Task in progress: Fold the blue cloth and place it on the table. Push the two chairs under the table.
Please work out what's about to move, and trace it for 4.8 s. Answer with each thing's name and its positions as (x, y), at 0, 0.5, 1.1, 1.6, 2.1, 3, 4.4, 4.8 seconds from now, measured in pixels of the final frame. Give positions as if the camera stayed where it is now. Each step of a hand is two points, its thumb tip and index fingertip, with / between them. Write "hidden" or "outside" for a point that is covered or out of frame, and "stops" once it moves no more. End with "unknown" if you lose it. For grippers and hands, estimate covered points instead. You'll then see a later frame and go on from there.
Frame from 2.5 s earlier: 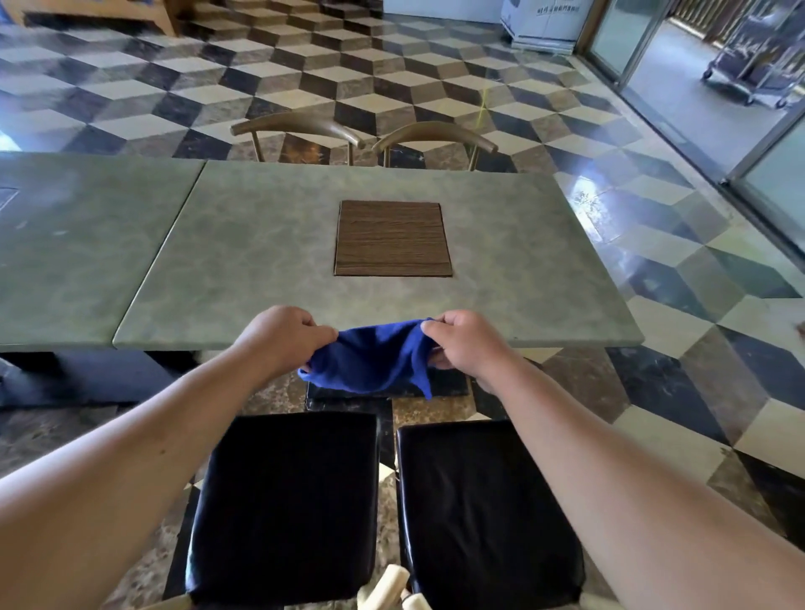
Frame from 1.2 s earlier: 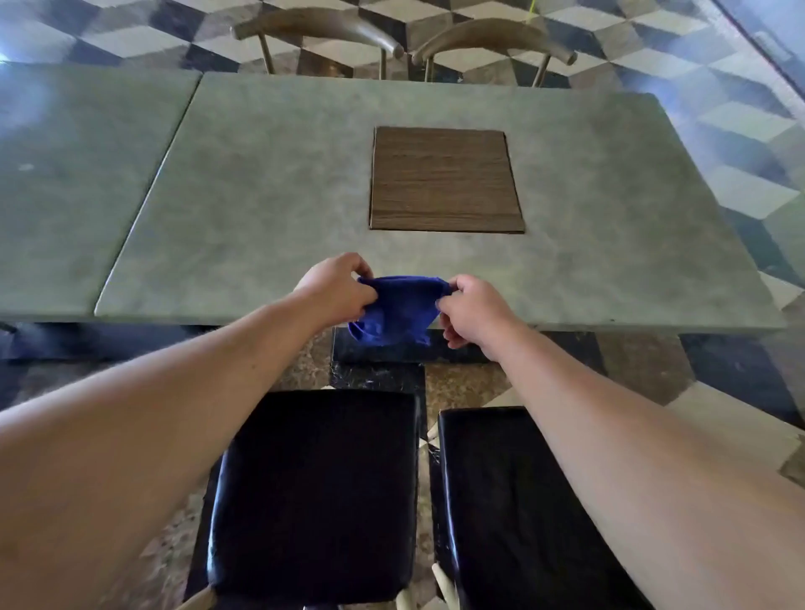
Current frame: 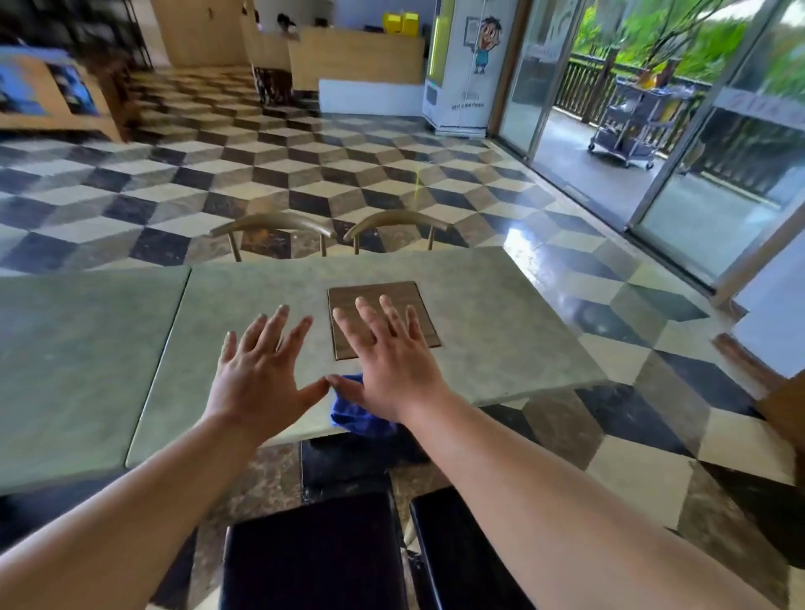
wooden chair with black seat: (314, 563) (314, 563) (314, 563) (314, 563) outside (314, 600) (308, 512) (308, 511)
left hand: (336, 375)/(305, 309) (379, 484)/(330, 389) outside outside outside outside outside outside
right hand: (327, 373)/(342, 305) (371, 476)/(385, 377) outside outside outside outside outside/(339, 605) outside/(339, 607)

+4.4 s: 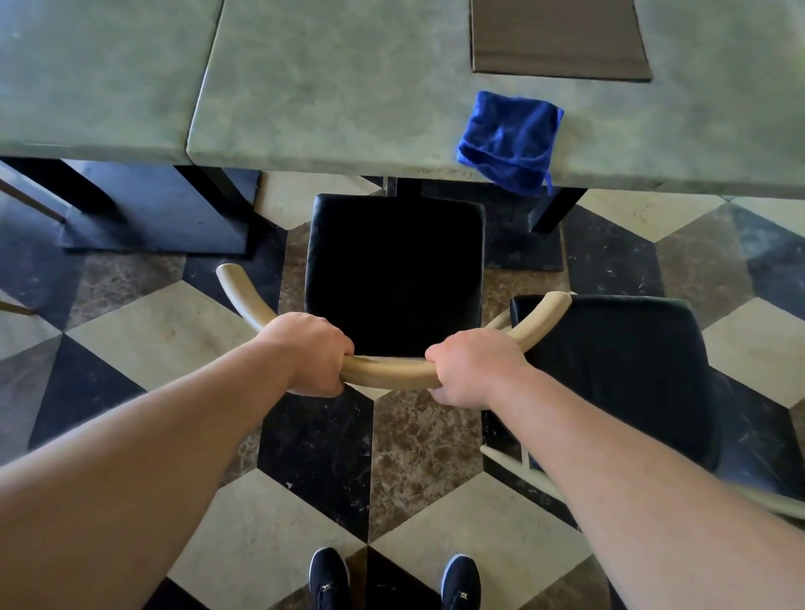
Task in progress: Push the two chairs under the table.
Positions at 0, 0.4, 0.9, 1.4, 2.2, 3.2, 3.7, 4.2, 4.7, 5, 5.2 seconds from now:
wooden chair with black seat: (616, 381) (616, 381) (616, 381) (616, 381) (642, 402) (649, 409) (651, 411) (649, 409) (635, 364) (628, 334) (625, 317)
left hand: (337, 380)/(336, 372) (334, 384)/(332, 375) (431, 443)/(427, 332) outside/(714, 467) outside/(733, 559) (745, 605)/(738, 597) (749, 609)/(736, 593) (744, 607)/(732, 593) (702, 519)/(705, 512) (689, 461)/(689, 454) (686, 431)/(686, 429)
right hand: (428, 386)/(441, 373) (429, 390)/(441, 375) (474, 472)/(495, 361) outside/(777, 502) outside outside outside outside (794, 531)/outside (776, 470)/(789, 464) (770, 443)/(785, 437)

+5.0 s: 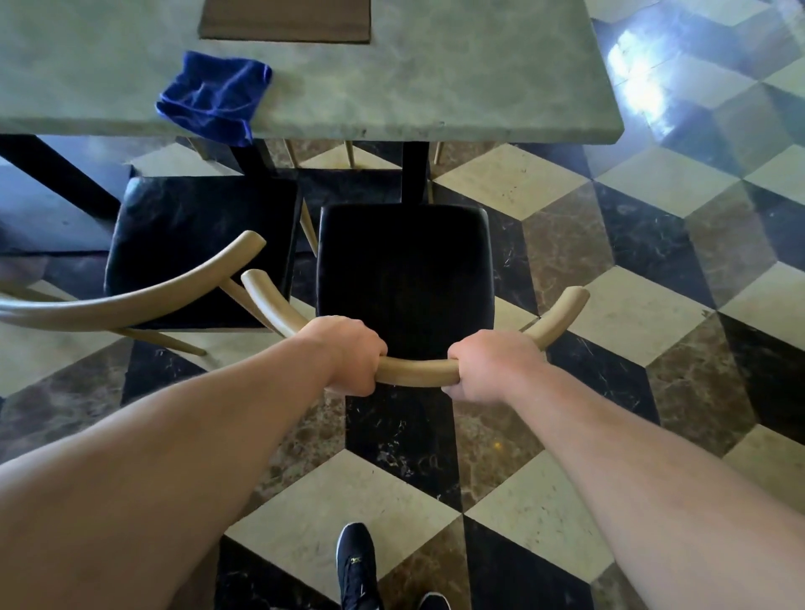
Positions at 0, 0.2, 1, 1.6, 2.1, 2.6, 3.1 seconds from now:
wooden chair with black seat: (405, 287) (400, 263) (418, 231) (378, 213) (356, 214) stops
left hand: (366, 381)/(368, 375) (366, 354)/(368, 352) (404, 326)/(387, 305) (223, 296)/(209, 260) (224, 284)/(220, 262) stops
right hand: (446, 383)/(462, 377) (445, 359)/(462, 354) (466, 326)/(485, 320) (330, 309)/(341, 267) (313, 283)/(316, 250) stops

